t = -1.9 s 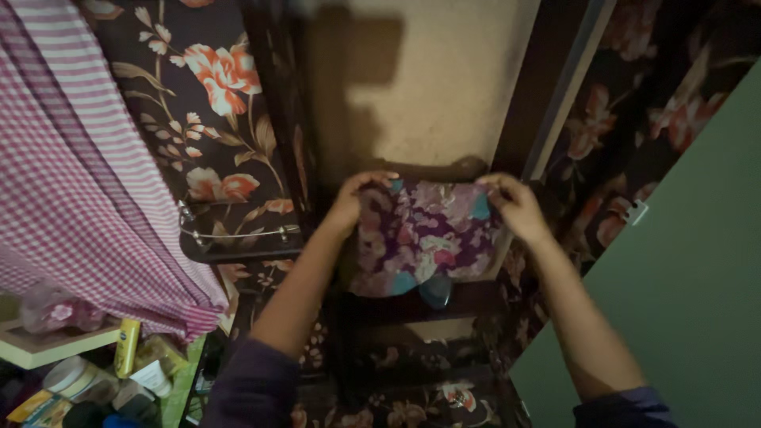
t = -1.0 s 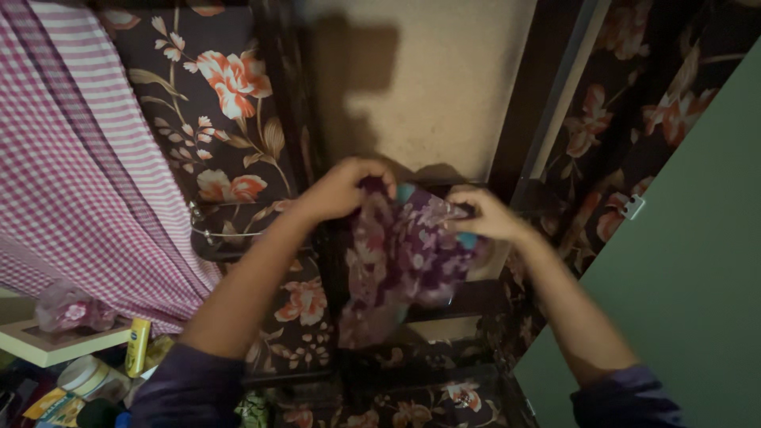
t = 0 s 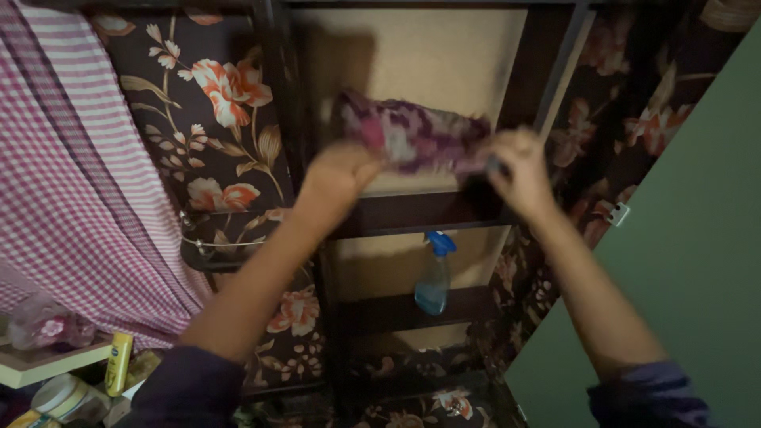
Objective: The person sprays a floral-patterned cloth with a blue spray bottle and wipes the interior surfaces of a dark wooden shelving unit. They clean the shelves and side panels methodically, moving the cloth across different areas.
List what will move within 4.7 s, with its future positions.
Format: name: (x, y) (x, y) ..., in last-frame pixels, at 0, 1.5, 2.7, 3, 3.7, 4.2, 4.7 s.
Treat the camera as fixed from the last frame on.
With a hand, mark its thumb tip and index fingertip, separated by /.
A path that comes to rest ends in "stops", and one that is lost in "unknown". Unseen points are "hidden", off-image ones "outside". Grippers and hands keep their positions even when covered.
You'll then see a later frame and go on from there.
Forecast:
purple floral cloth: (416, 136) (414, 207) (421, 214) (423, 212) (421, 212) (419, 214) (402, 184)
blue spray bottle: (434, 278) (434, 278) (434, 278) (434, 278) (451, 271) (491, 276) (486, 229)
left hand: (372, 172)/(380, 162) (411, 249)/(405, 209) (405, 222)/(393, 198) (401, 229)/(383, 204) (381, 245)/(369, 241) (370, 221)/(364, 208) (365, 176)/(378, 167)
right hand: (491, 168)/(484, 155) (425, 228)/(451, 195) (411, 238)/(418, 200) (456, 247)/(484, 213) (428, 268)/(441, 241) (463, 285)/(466, 254) (452, 209)/(457, 202)

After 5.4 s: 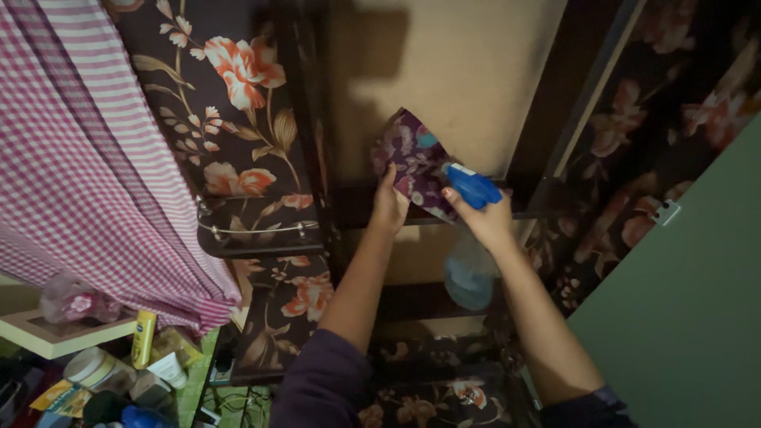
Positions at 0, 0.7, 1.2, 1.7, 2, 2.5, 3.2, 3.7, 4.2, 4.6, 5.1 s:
purple floral cloth: (416, 164) (417, 162) (418, 171) (413, 182) (413, 182) (413, 182) (413, 182) (418, 192) (418, 190) (421, 193) (442, 189)
blue spray bottle: (470, 244) (475, 247) (467, 252) (468, 274) (474, 280) (482, 254) (497, 251) (495, 261) (491, 263) (497, 250) (474, 201)
left hand: (392, 164)/(407, 157) (388, 161)/(402, 158) (393, 167)/(355, 162) (448, 204)/(445, 185) (457, 194)/(450, 189) (459, 175)/(457, 199) (439, 182)/(441, 203) (387, 190)/(360, 168) (392, 190)/(358, 164) (395, 198)/(360, 163) (392, 232)/(407, 226)
right hand: (445, 193)/(459, 183) (433, 205)/(450, 194) (445, 201)/(455, 194) (470, 207)/(453, 213) (481, 203)/(454, 217) (468, 213)/(465, 210) (461, 218)/(460, 208) (440, 213)/(441, 190) (434, 208)/(439, 187) (433, 178)/(446, 190) (506, 125)/(492, 123)

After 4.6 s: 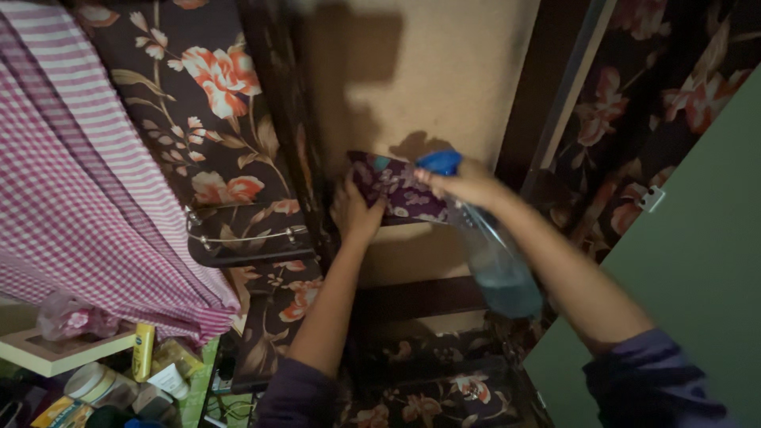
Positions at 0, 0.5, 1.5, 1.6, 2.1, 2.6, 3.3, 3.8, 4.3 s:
blue spray bottle: (485, 244) (457, 196) (479, 265) (480, 265) (476, 265) (478, 278) (467, 309) (472, 270) (469, 278)
left hand: (384, 197)/(348, 164) (382, 232)/(397, 224) (473, 280)/(507, 300) (471, 282)/(505, 302) (464, 282)/(486, 294) (407, 188)/(415, 205) (434, 189)/(429, 194) (444, 187)/(446, 220) (447, 190)/(446, 218)
right hand: (418, 175)/(433, 187) (486, 118)/(474, 117) (413, 196)/(425, 206) (414, 198)/(418, 204) (435, 191)/(434, 205) (457, 215)/(442, 225) (478, 199)/(441, 236) (471, 220)/(457, 216) (485, 226)/(462, 230)

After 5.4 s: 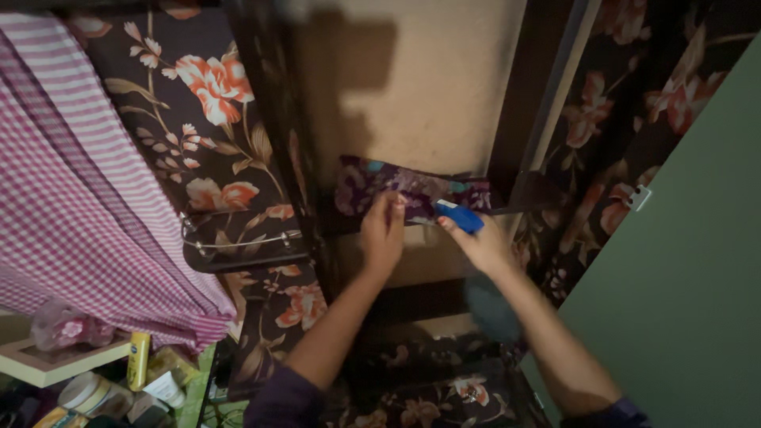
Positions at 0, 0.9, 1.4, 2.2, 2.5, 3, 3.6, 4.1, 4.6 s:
purple floral cloth: (408, 190) (408, 190) (408, 190) (408, 190) (408, 190) (408, 190) (411, 199) (441, 185) (448, 211)
blue spray bottle: (483, 273) (506, 253) (500, 248) (471, 252) (470, 238) (461, 295) (483, 296) (543, 259) (503, 272)
left hand: (399, 202)/(399, 198) (500, 300)/(491, 273) (493, 292)/(492, 272) (474, 295)/(459, 266) (444, 263)/(439, 244) (430, 234)/(421, 218) (416, 221)/(412, 214) (444, 216)/(434, 182) (415, 187)/(429, 178)
right hand: (446, 223)/(448, 219) (434, 168)/(449, 195) (424, 166)/(439, 192) (412, 171)/(425, 190) (453, 160)/(450, 174) (457, 262)/(457, 250) (500, 267)/(498, 263) (543, 218)/(543, 211) (493, 217)/(485, 211)

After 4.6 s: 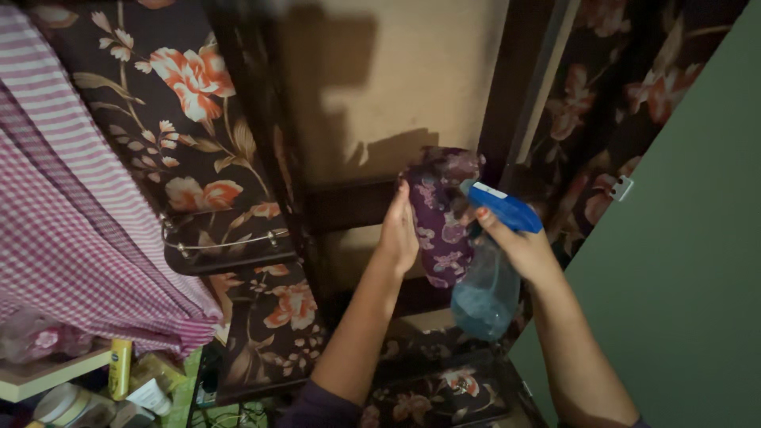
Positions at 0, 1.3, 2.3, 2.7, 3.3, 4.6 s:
purple floral cloth: (440, 212) (422, 213) (409, 202) (407, 197) (420, 193) (404, 230)
blue spray bottle: (491, 267) (476, 270) (455, 289) (432, 281) (427, 278) (387, 266)
left hand: (402, 183)/(415, 173) (358, 177)/(401, 171) (360, 168)/(389, 158) (363, 165)/(393, 154) (383, 166)/(393, 154) (403, 188)/(389, 189)
right hand: (481, 212)/(472, 206) (467, 214)/(459, 222) (451, 263)/(453, 257) (420, 255)/(422, 243) (423, 239)/(418, 217) (443, 205)/(445, 182)

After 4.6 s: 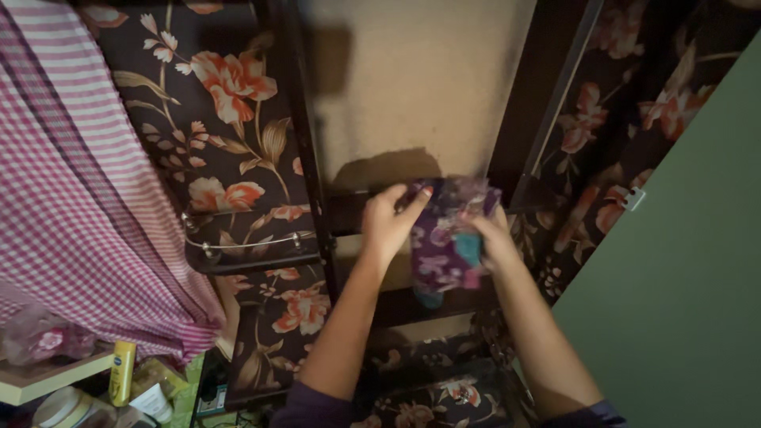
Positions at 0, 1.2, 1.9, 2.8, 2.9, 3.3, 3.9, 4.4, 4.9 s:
purple floral cloth: (449, 233) (474, 217) (425, 218) (398, 213) (396, 212) (381, 212) (379, 212) (409, 213) (452, 211)
left hand: (425, 197)/(409, 198) (395, 232)/(369, 201) (407, 263)/(361, 199) (407, 250)/(363, 201) (406, 248)/(362, 202) (394, 249)/(352, 205) (404, 251)/(363, 212) (398, 231)/(381, 205) (441, 224)/(427, 195)
right hand: (463, 215)/(465, 193) (420, 204)/(434, 184) (381, 222)/(388, 194) (377, 236)/(361, 199) (361, 236)/(354, 199) (342, 228)/(337, 203) (354, 243)/(338, 216) (398, 238)/(386, 228) (434, 233)/(418, 218)

